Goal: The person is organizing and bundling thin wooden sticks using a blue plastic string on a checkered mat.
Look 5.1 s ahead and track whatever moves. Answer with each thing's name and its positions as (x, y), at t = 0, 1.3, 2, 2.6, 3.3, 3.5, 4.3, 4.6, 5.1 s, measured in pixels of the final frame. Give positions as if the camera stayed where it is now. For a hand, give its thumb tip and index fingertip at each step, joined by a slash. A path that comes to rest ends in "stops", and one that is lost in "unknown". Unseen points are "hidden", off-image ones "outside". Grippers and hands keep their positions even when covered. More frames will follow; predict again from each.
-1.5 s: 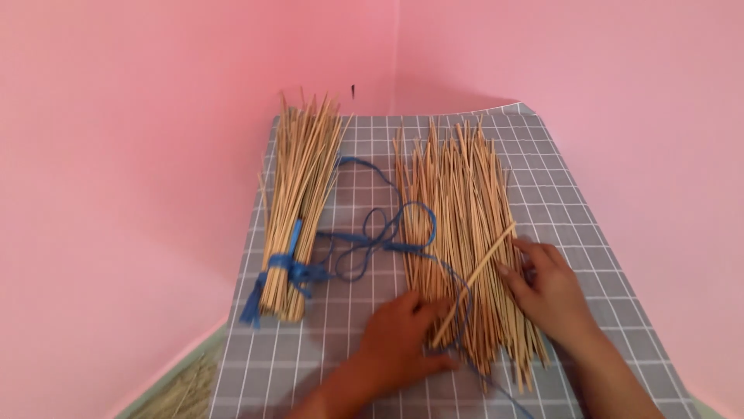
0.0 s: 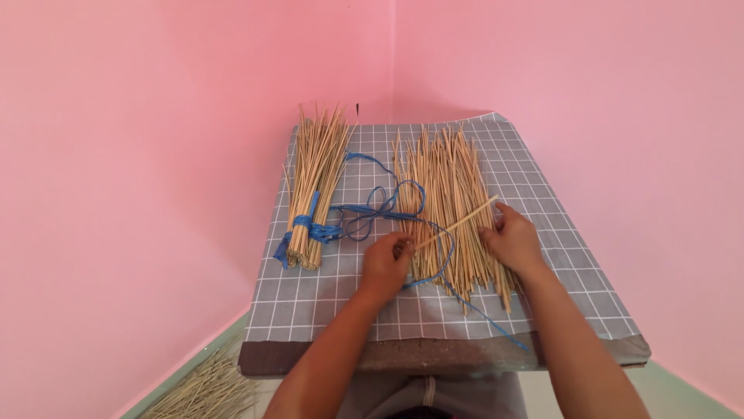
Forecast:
short flat pale stick: (456, 225) (492, 200) (583, 194) (420, 193) (401, 185) (406, 201) (428, 195) stops
bunch of long thin wooden sticks: (485, 219) (485, 219) (485, 219) (485, 219) (485, 219) (485, 219) (485, 219) (487, 206) (452, 179)
left hand: (410, 250)/(414, 242) (430, 230)/(428, 218) (433, 231)/(435, 216) (423, 228)/(434, 224) (416, 222)/(426, 231) (387, 224)/(381, 245) (426, 220)/(443, 214) (428, 225)/(441, 223) (444, 226)/(450, 233)
right hand: (479, 234)/(497, 209) (488, 227)/(485, 214) (590, 190)/(568, 197) (488, 202)/(490, 199) (444, 243)/(440, 245) (484, 214)/(489, 213) (484, 229)/(491, 214) (494, 221)/(502, 205) (475, 211)/(485, 186)

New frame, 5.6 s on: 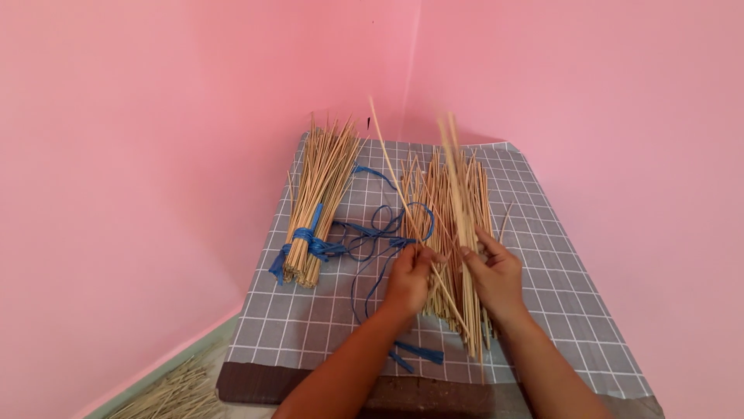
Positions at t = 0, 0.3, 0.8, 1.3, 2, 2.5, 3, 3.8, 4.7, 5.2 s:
bunch of long thin wooden sticks: (465, 233) (480, 243) (499, 245) (513, 235) (507, 228) (500, 233) (516, 231) (515, 235) (512, 227) (510, 230)
left hand: (427, 251)/(437, 260) (411, 250)/(422, 251) (402, 246)/(412, 252) (388, 241)/(399, 268) (439, 257)/(450, 276) (435, 248)/(445, 260) (377, 253)/(399, 268) (405, 244)/(428, 255) (467, 279)/(460, 278) (472, 282)/(469, 281)
right hand: (467, 254)/(480, 227) (470, 249)/(485, 222) (483, 248)/(498, 226) (495, 243)/(496, 232) (487, 240)/(484, 231) (481, 240)/(479, 235) (493, 239)/(492, 233) (490, 241)/(489, 234) (491, 243)/(487, 239) (485, 244)/(484, 240)

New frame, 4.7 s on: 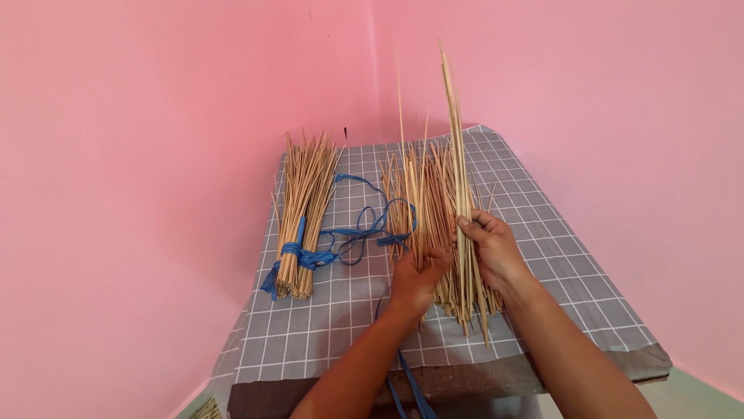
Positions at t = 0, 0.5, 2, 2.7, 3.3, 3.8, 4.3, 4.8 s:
left hand: (447, 257)/(442, 257) (452, 259)/(451, 259) (443, 250)/(460, 254) (434, 248)/(438, 247) (435, 248)/(439, 247) (420, 236)/(436, 249) (419, 237)/(432, 241) (425, 240)/(436, 243)
right hand: (465, 219)/(461, 216) (460, 221)/(459, 217) (457, 225)/(457, 220) (466, 216)/(464, 212) (459, 218)/(459, 215) (450, 223)/(450, 219) (450, 219)/(450, 212) (461, 212)/(459, 206)

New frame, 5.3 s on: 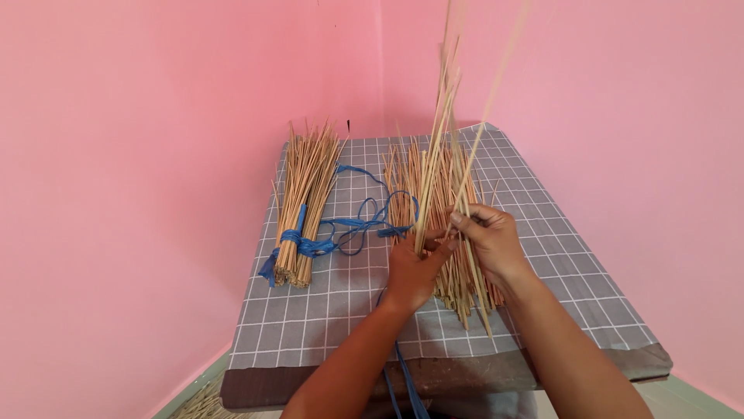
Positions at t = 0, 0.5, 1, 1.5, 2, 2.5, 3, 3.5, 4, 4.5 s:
bunch of long thin wooden sticks: (448, 186) (380, 183) (440, 184) (451, 180) (433, 176) (444, 175) (440, 178) (413, 169) (424, 174) (427, 178)
left hand: (449, 239)/(443, 237) (415, 228)/(424, 234) (439, 243)/(450, 268) (447, 238)/(461, 250) (443, 246)/(461, 259) (451, 247)/(456, 257) (432, 244)/(443, 259) (438, 241)/(455, 231) (446, 259)/(449, 266) (449, 254)/(463, 254)
right hand: (454, 212)/(453, 208) (481, 195)/(473, 196) (480, 200)/(475, 197) (464, 208)/(460, 205) (499, 193)/(488, 194) (509, 185)/(501, 191) (475, 201)/(455, 220) (473, 192)/(441, 187) (427, 242)/(420, 262) (454, 241)/(462, 223)

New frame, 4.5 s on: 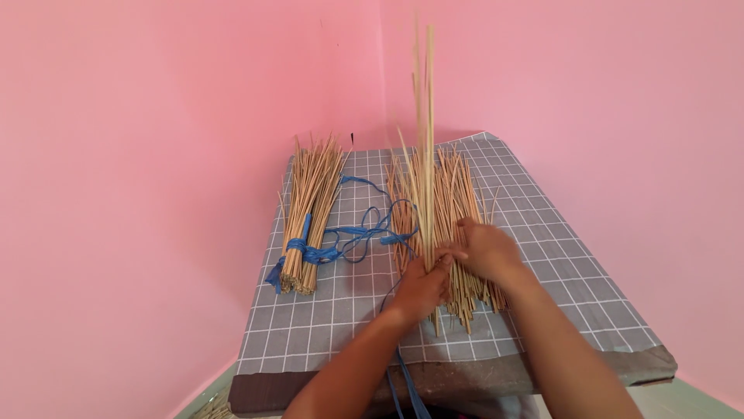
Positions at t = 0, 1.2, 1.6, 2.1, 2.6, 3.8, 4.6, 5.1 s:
bunch of long thin wooden sticks: (425, 186) (410, 186) (423, 179) (398, 171) (415, 176) (414, 174) (422, 176) (378, 176)
small bunch of thin wooden sticks: (467, 227) (463, 191) (461, 187) (467, 188) (467, 185) (460, 189) (449, 200) (456, 199)
left hand: (448, 258)/(462, 258) (447, 246)/(446, 251) (441, 250)/(441, 247) (422, 241)/(424, 243) (430, 243)/(444, 247) (433, 241)/(441, 255) (439, 243)/(441, 250) (413, 235)/(422, 247)
right hand: (453, 246)/(461, 229) (454, 222)/(456, 209) (454, 220)/(473, 193) (455, 219)/(459, 204) (456, 219)/(460, 208) (450, 221)/(452, 216) (441, 225)/(443, 233) (451, 220)/(455, 228)

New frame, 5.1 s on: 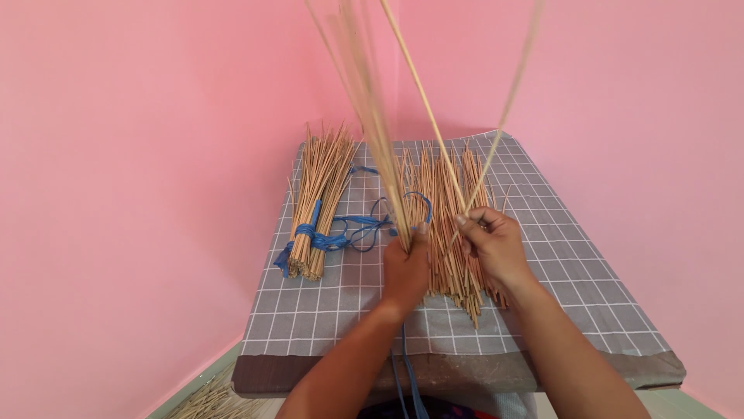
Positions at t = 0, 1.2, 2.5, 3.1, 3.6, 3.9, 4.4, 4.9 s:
bunch of long thin wooden sticks: (387, 169) (438, 174) (476, 176) (516, 170) (519, 172) (504, 173) (473, 172) (442, 171)
small bunch of thin wooden sticks: (465, 196) (484, 185) hidden hidden hidden hidden hidden hidden
left hand: (419, 231)/(428, 243) (451, 238)/(455, 270) (470, 288)/(473, 282) (430, 312)/(403, 302) (407, 261)/(403, 261) (364, 178)/(358, 178) (433, 229)/(432, 205) (457, 193)/(467, 222)
right hand: (459, 217)/(463, 225) (476, 212)/(473, 197) (428, 239)/(421, 223) (480, 206)/(459, 208) (478, 210)/(458, 210) (465, 216)/(447, 220) (441, 221)/(428, 249) (433, 267)/(425, 242)

